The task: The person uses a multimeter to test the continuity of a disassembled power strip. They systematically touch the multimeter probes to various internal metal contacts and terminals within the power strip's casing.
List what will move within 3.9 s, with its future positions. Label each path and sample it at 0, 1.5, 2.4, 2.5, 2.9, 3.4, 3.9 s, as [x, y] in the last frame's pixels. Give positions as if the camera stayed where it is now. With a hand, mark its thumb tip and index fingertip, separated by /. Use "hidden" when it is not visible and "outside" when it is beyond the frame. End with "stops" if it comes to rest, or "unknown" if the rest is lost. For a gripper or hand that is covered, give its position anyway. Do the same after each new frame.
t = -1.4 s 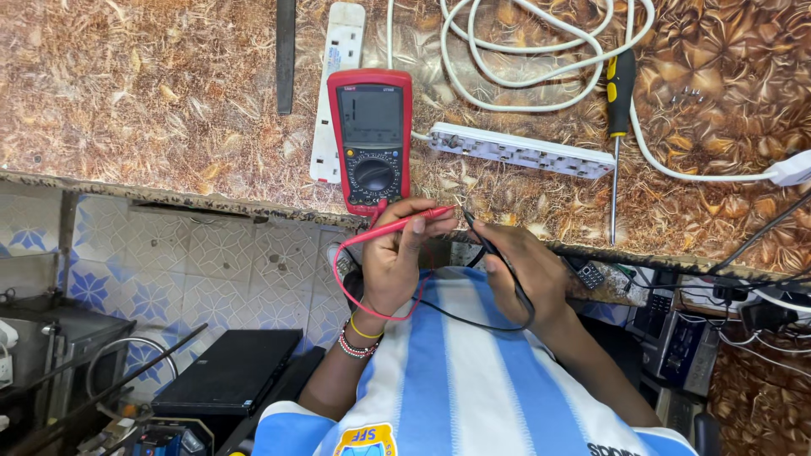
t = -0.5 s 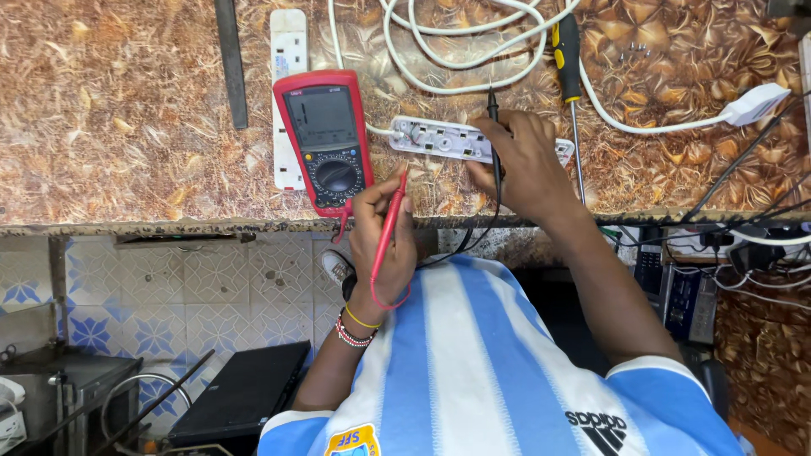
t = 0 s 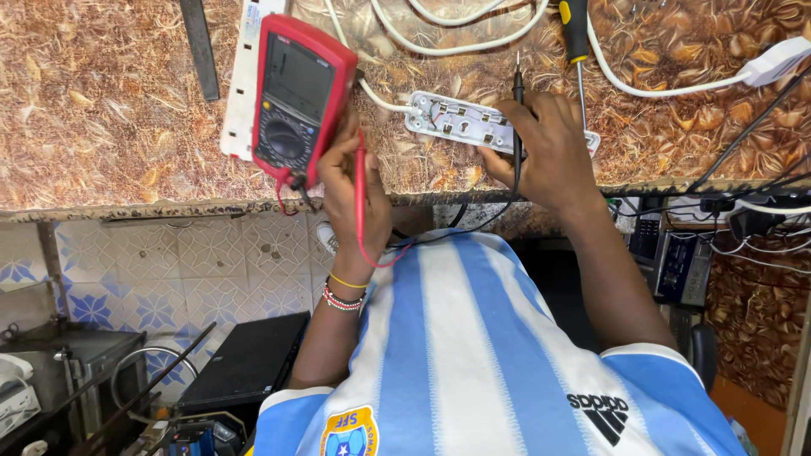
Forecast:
red test probe: [360, 187] [399, 160] [420, 159] stops
black test probe: [518, 117] [494, 114] [595, 148] [602, 153] [633, 146] [663, 151] [662, 152]
left hand: [373, 154]/[354, 138] [422, 144]/[417, 133] [444, 136]/[438, 123] stops
right hand: [478, 149]/[499, 106] [478, 113]/[468, 106] [592, 148]/[569, 129] [600, 152]/[579, 131] [631, 135]/[611, 115] [664, 140]/[637, 129] [662, 140]/[637, 130]

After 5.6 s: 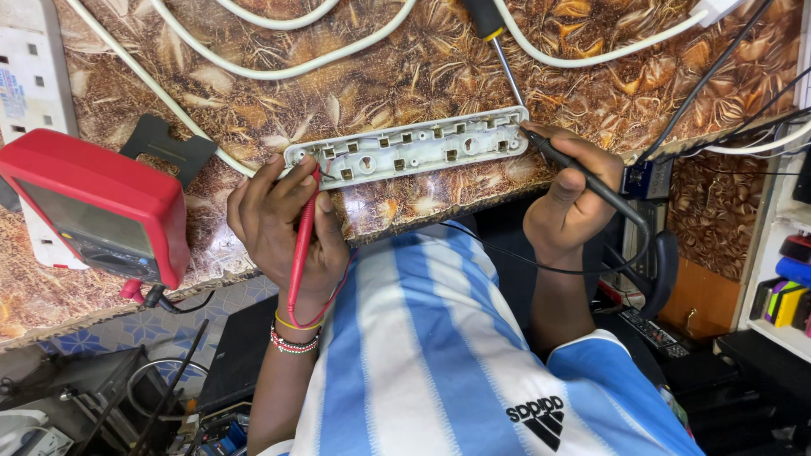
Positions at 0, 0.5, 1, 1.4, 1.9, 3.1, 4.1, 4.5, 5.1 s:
black test probe: [583, 175] [584, 163] [608, 144] [595, 142] [594, 142] [550, 156] [606, 168] [604, 165] [599, 158]
right hand: [582, 173]/[559, 144] [576, 159]/[554, 136] [593, 138]/[586, 111] [560, 128]/[569, 117] [565, 135]/[567, 120] [522, 143]/[515, 130] [575, 154]/[560, 137] [575, 148]/[561, 139] [564, 144]/[557, 137]

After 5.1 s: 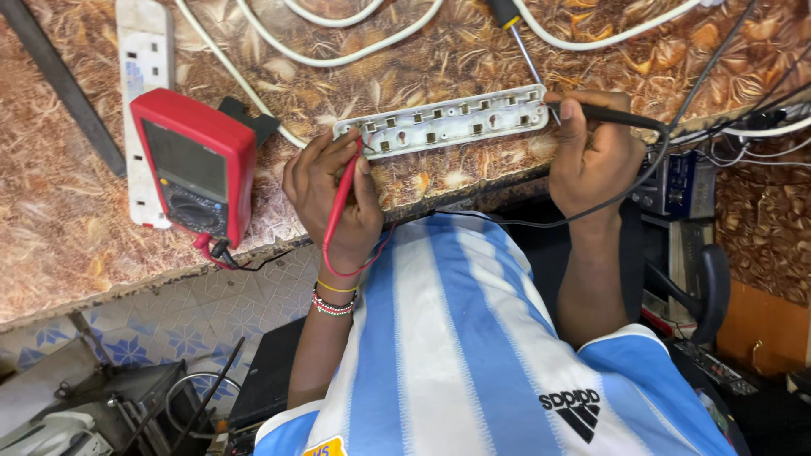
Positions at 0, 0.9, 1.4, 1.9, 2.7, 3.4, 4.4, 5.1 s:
red test probe: [343, 190] [345, 192] [344, 191] [346, 191] [345, 193] [349, 192] [343, 198] [354, 205]
black test probe: [606, 114] [595, 129] [577, 128] [569, 131] [565, 134] [618, 137] [599, 140] [597, 143]
left hand: [362, 158]/[357, 150] [364, 158]/[357, 151] [363, 157]/[357, 150] [364, 157]/[358, 149] [361, 164]/[357, 153] [364, 160]/[360, 150] [358, 173]/[352, 163] [374, 171]/[373, 158]
right hand: [572, 102]/[567, 101] [571, 113]/[564, 97] [549, 113]/[540, 96] [542, 116]/[536, 101] [532, 127]/[529, 103] [587, 119]/[585, 105] [568, 125]/[565, 118] [565, 126]/[563, 120]

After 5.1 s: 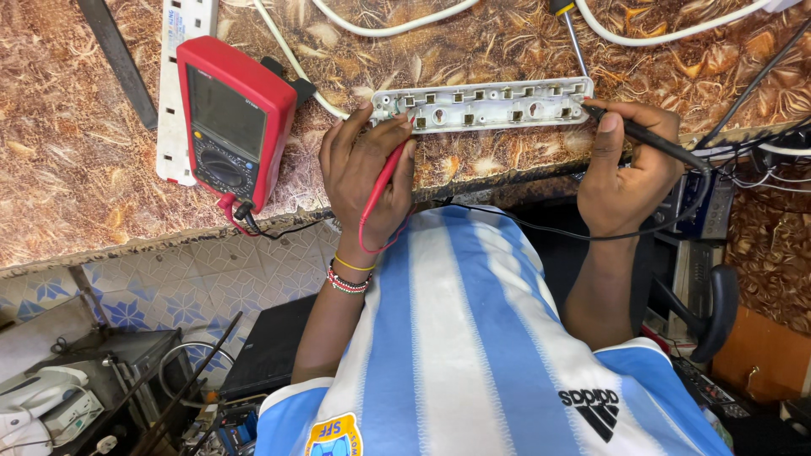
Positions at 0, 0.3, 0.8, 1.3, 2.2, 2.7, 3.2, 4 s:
black test probe: [644, 136] [647, 136] [657, 135] [665, 122] [665, 107] hidden hidden [681, 107]
right hand: [614, 115]/[609, 110] [616, 116]/[609, 108] [635, 113]/[627, 104] [630, 109]/[622, 98] [626, 99]/[620, 94] unknown

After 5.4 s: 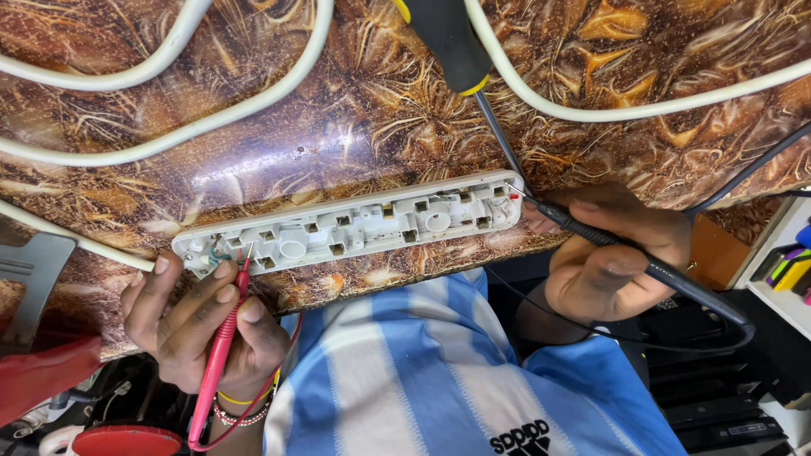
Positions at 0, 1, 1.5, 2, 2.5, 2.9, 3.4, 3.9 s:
red test probe: [223, 342] [220, 344] [219, 343] [221, 342] [219, 342] [219, 342] [222, 343] [204, 368]
black test probe: [640, 262] [631, 257] [630, 258] [630, 251] [632, 257] [638, 267] [566, 203] [558, 242]
left hand: [249, 309]/[229, 292] [249, 309]/[229, 289] [249, 309]/[227, 289] [250, 309]/[228, 291] [249, 311]/[226, 291] [250, 311]/[226, 291] [249, 308]/[227, 288] [234, 320]/[216, 293]
right hand: [625, 257]/[592, 208] [607, 260]/[579, 201] [610, 264]/[579, 202] [615, 251]/[581, 200] [617, 268]/[589, 206] [629, 284]/[598, 221] [518, 181]/[524, 157] [509, 234]/[515, 180]

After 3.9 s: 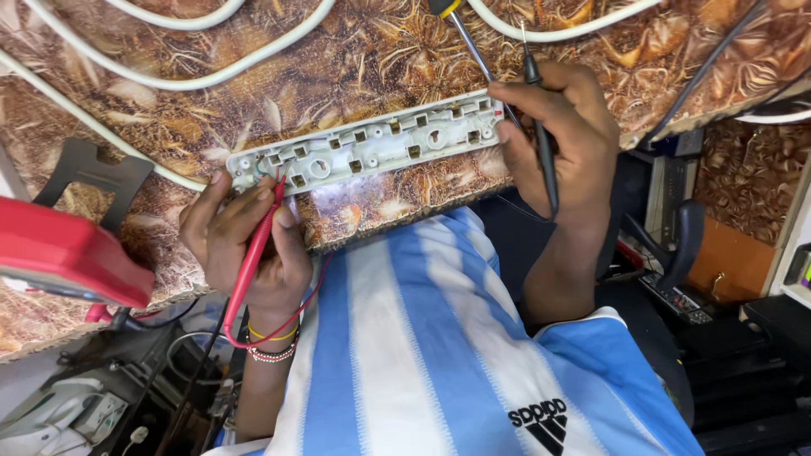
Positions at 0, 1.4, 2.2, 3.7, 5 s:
red test probe: [255, 256] [239, 268] [253, 251] stops
black test probe: [541, 133] [528, 136] [524, 154] [529, 155] [598, 155]
opened white power strip with metal contacts: [367, 146] [367, 143] [362, 139] [364, 143] [355, 167]
left hand: [281, 212]/[266, 197] [257, 242]/[250, 222] [269, 223]/[263, 205] stops
right hand: [500, 130]/[500, 88] [486, 137]/[500, 89] [497, 127]/[502, 108] [504, 127]/[511, 114] [561, 144]/[558, 132]

